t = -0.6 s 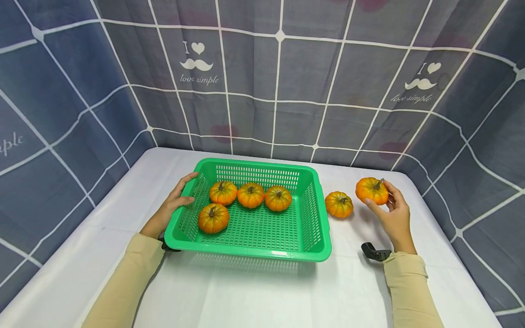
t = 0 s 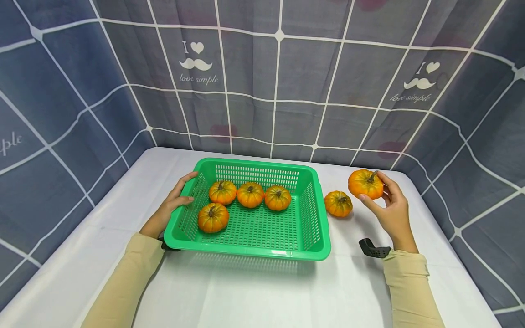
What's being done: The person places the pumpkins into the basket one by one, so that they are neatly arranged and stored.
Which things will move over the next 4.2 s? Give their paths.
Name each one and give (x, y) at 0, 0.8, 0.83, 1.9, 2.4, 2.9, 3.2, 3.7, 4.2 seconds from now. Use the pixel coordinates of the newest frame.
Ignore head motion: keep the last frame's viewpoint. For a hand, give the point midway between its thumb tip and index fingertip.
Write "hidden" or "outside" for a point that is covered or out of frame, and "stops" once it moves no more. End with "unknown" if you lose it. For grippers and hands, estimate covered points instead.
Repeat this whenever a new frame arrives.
small orange pumpkin: (365, 185) (349, 187) (348, 187) (333, 192) (322, 194) (307, 196) (296, 198) (279, 204) (270, 210)
right hand: (371, 184) (353, 187) (352, 188) (337, 193) (325, 195) (309, 198) (298, 199) (281, 205) (270, 210)

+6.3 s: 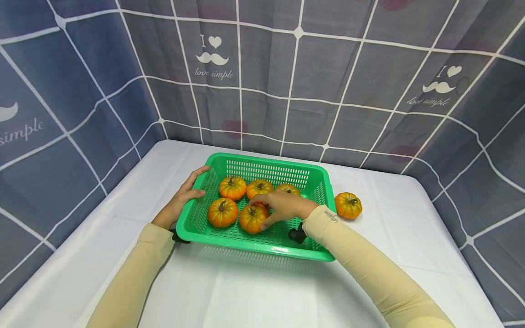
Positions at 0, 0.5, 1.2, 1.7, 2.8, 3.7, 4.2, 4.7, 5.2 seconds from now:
right hand: (253, 218) (253, 216) (257, 211) (263, 208) (293, 192) (331, 185) (358, 183) (369, 186) (368, 194)

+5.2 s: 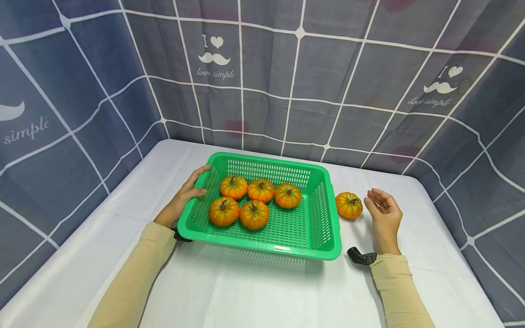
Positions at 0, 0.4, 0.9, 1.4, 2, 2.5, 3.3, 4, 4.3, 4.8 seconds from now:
small orange pumpkin: (349, 206) (349, 206) (349, 206) (349, 205) (350, 204) (356, 197) (353, 189) (346, 189) (340, 191) (331, 196)
right hand: (369, 194) (364, 199) (358, 202) (354, 205) (356, 204) (363, 198) (360, 190) (351, 191) (347, 193) (336, 199)

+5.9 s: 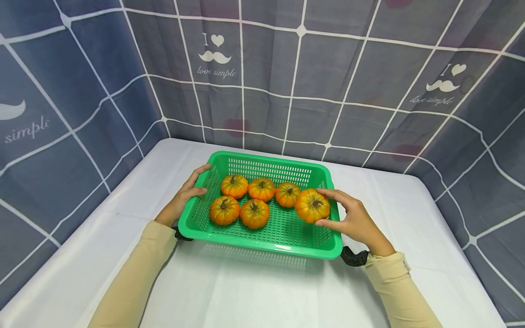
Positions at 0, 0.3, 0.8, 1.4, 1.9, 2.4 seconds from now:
small orange pumpkin: (313, 206) (306, 209) (300, 214) (296, 217) (292, 221) (288, 220)
right hand: (316, 209) (310, 212) (302, 215) (296, 220) stops

